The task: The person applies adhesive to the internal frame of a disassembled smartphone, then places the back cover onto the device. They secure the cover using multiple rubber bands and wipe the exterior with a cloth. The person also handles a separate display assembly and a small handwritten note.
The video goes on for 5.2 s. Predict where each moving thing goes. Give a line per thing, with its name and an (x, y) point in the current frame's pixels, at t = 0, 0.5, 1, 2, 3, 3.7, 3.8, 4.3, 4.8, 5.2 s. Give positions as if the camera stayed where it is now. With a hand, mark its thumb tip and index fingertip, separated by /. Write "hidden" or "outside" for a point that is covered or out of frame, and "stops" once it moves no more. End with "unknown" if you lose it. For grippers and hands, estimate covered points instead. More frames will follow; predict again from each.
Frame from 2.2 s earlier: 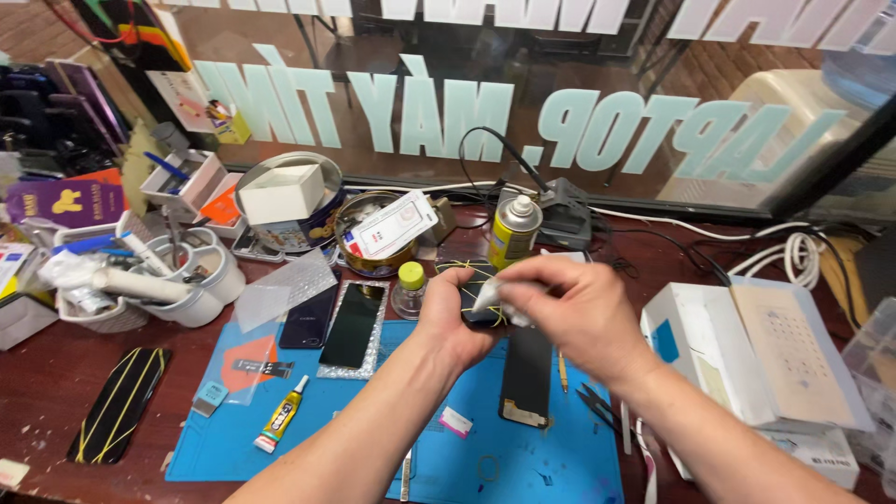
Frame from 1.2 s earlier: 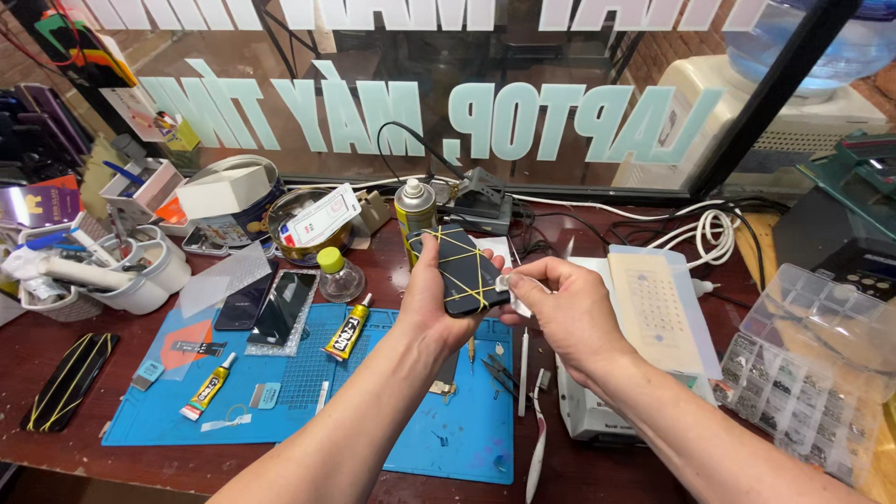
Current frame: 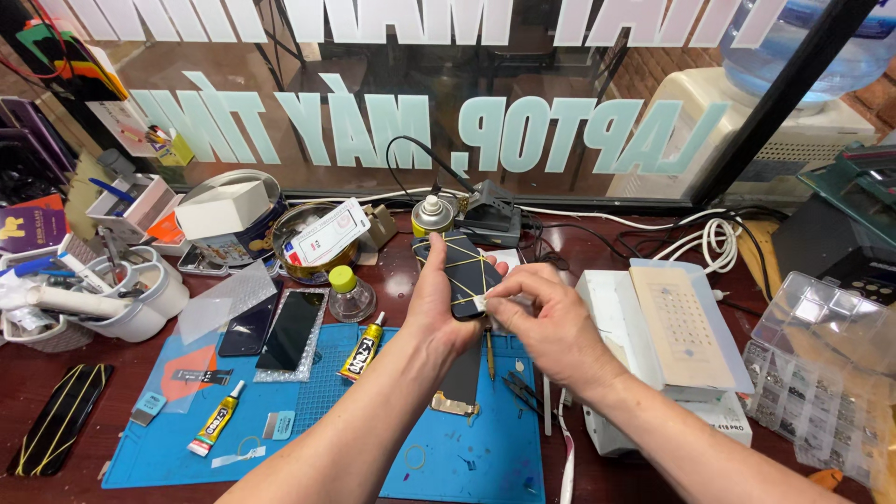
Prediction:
dark blue smartphone wrapped in rubber bands: (462, 274) (455, 272) (460, 264) (482, 259) (494, 290) (502, 320) (502, 318) (424, 304) (380, 296) (383, 291)
small white wiping cloth: (484, 302) (489, 295) (493, 309) (474, 290) (472, 306) (532, 229) (548, 219) (470, 219) (425, 206) (422, 207)
left hand: (430, 234)/(476, 251) (420, 230)/(471, 251) (430, 222)/(477, 242) (452, 229)/(502, 246) (491, 265)/(509, 282) (490, 266)/(536, 302) (493, 271)/(540, 303) (400, 263)/(451, 280) (370, 271)/(385, 265) (368, 256)/(389, 259)
right hand: (494, 296)/(495, 293) (503, 298)/(495, 289) (499, 309)/(498, 305) (478, 282)/(476, 274) (478, 287)/(472, 276) (538, 219)/(532, 216) (552, 205)/(544, 204) (473, 204)/(475, 200) (424, 198)/(422, 193) (423, 201)/(422, 195)

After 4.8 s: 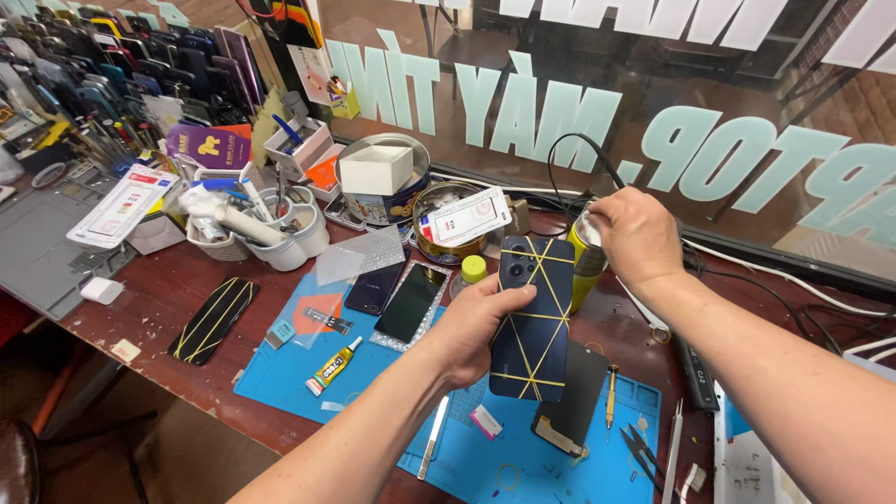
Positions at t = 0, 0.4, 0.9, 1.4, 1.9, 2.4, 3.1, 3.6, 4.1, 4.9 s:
dark blue smartphone wrapped in rubber bands: (532, 318) (536, 313) (540, 324) (587, 338) (616, 346) (631, 347) (587, 334) (547, 314) (550, 303) (592, 323)
small white wiping cloth: (589, 227) (585, 226) (593, 204) (606, 237) (670, 246) (671, 263) (668, 262) (595, 226) (583, 230) (578, 261)
left hand: (530, 289)/(544, 285) (531, 272)/(549, 279) (533, 272)/(547, 279) (592, 292)/(599, 296) (624, 295)/(630, 298) (639, 295)/(645, 297) (574, 286)/(585, 286) (510, 262)/(523, 266) (509, 253)/(530, 259) (554, 268)/(569, 263)
right hand: (592, 218)/(590, 212) (588, 220)/(589, 213) (596, 190)/(598, 185) (606, 229)/(595, 233) (676, 246)/(654, 251) (690, 265)/(669, 278) (673, 252)/(664, 243) (602, 221)/(602, 213) (590, 224)/(589, 217) (588, 257)/(577, 258)

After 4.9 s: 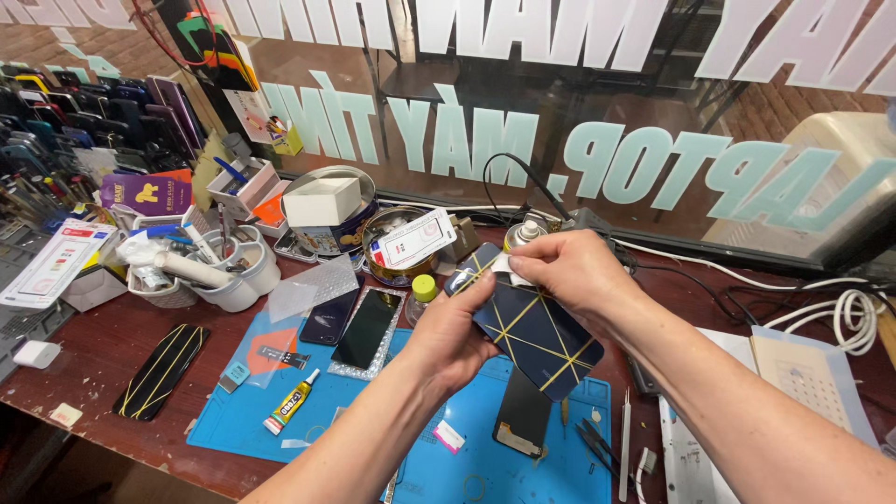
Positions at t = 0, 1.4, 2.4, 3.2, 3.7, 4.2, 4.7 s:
dark blue smartphone wrapped in rubber bands: (526, 321) (599, 322) (574, 341) (594, 368) (599, 362) (604, 373) (607, 363)
small white wiping cloth: (507, 265) (617, 269) (546, 307) (589, 267) (613, 244) (593, 243) (609, 267)
left hand: (485, 274)/(501, 267) (560, 258)/(577, 259) (529, 250)/(581, 265) (594, 299)/(623, 314) (593, 311)/(619, 307) (617, 327)/(631, 324) (610, 300)/(626, 299)
right hand: (514, 259)/(507, 261) (613, 262)/(602, 290) (570, 311)/(570, 305) (605, 250)/(599, 248) (627, 245)/(622, 236) (604, 245)/(588, 242) (633, 259)/(613, 257)

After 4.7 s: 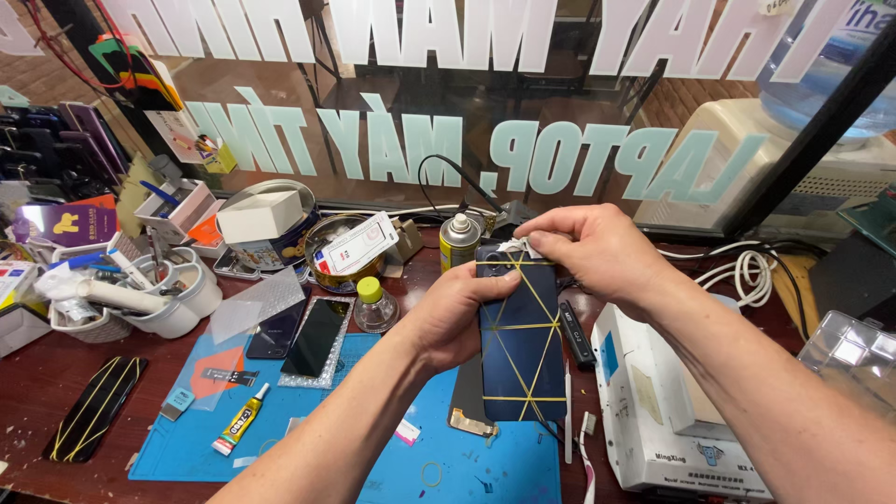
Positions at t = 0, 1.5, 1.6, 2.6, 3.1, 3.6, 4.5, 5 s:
dark blue smartphone wrapped in rubber bands: (519, 332) (462, 276) (462, 273) (501, 335) (512, 337) (521, 343) (517, 351) (522, 352)
small white wiping cloth: (518, 246) (540, 273) (537, 278) (520, 254) (533, 252) (536, 243) (536, 267) (562, 260)
left hand: (515, 274)/(531, 272) (409, 230)/(432, 224) (409, 229)/(432, 223) (513, 323)/(518, 325) (523, 297)/(536, 301) (530, 302)/(542, 306) (528, 309)/(533, 302) (531, 311)/(537, 304)
right hand: (536, 236)/(521, 237) (543, 268)/(532, 280) (535, 271)/(525, 286) (533, 249)/(536, 256) (541, 253)/(543, 277) (545, 235)/(552, 261) (545, 267)/(533, 268) (563, 249)/(556, 258)

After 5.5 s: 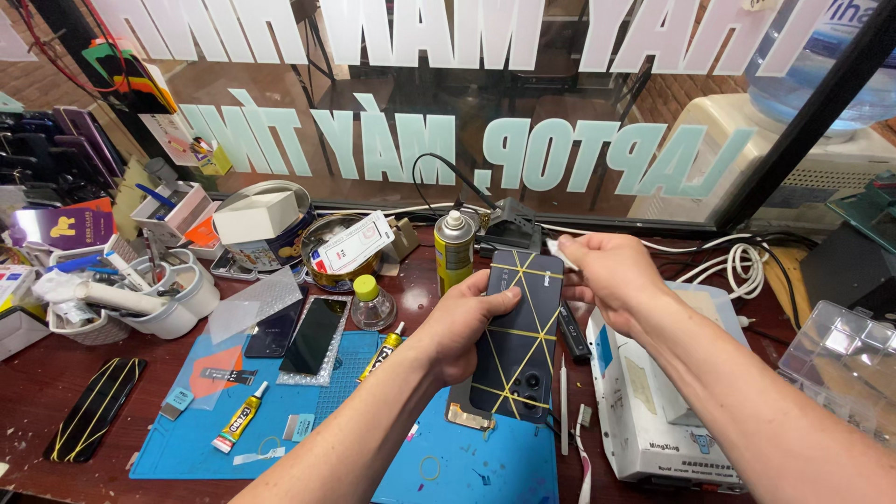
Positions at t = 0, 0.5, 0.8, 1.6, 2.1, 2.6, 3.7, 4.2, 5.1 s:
dark blue smartphone wrapped in rubber bands: (518, 335) (519, 322) (504, 311) (479, 283) (473, 273) (468, 268) (516, 283) (518, 258) (517, 292)
small white wiping cloth: (560, 252) (568, 251) (543, 271) (520, 279) (539, 289) (542, 286) hidden (611, 294) (556, 300)
left hand: (517, 290)/(527, 283) (509, 278)/(520, 271) (493, 269)/(507, 259) (455, 248)/(469, 241) (442, 242)/(453, 230) (436, 240)/(445, 231) (478, 287)/(485, 290) (487, 256)/(500, 249) (491, 255)/(507, 269)
right hand: (557, 238)/(552, 254) (563, 232)/(549, 253) (546, 247)/(541, 277) (521, 264)/(514, 296) (538, 267)/(526, 304) (552, 264)/(540, 301) (567, 260)/(548, 281) (578, 278)/(582, 312) (518, 289)/(523, 303)

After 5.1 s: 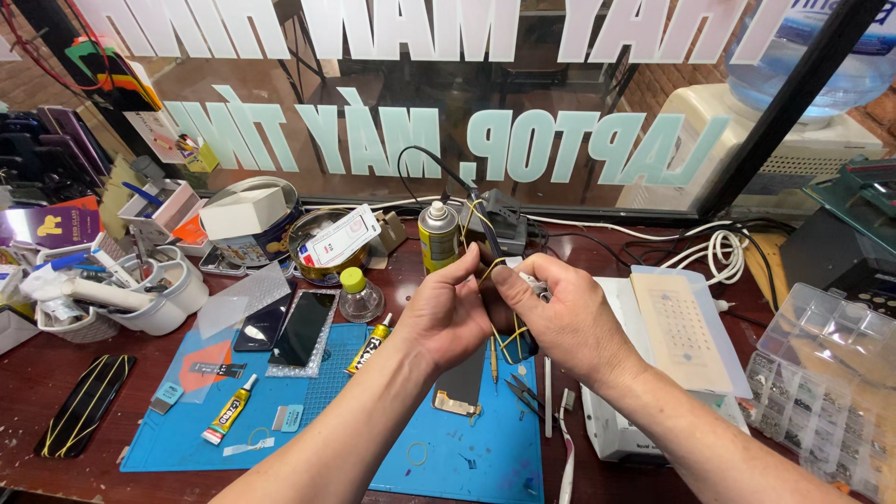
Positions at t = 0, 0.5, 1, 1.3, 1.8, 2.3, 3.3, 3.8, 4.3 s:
dark blue smartphone wrapped in rubber bands: (498, 280) (518, 276) (517, 282) (513, 279) (497, 272) (494, 307) (484, 324) (483, 335) (497, 310)
small white wiping cloth: (536, 286) hidden hidden hidden hidden (544, 275) (529, 282) (519, 275) (530, 283)
left hand: (473, 244)/(490, 257) (455, 242)/(499, 244) (460, 245)/(505, 247) (500, 269)/(507, 243) (479, 275)/(483, 257) (474, 282)/(475, 255) (471, 276)/(475, 264) (475, 278)/(480, 270) (455, 259)/(460, 248)
right hand: (497, 276)/(505, 291) (540, 280)/(520, 295) (535, 281)/(511, 298) (535, 278)/(508, 277) (550, 274)/(537, 255) (505, 271)/(502, 255) (493, 277)/(493, 251) (486, 278)/(487, 269) (492, 291)/(494, 274)

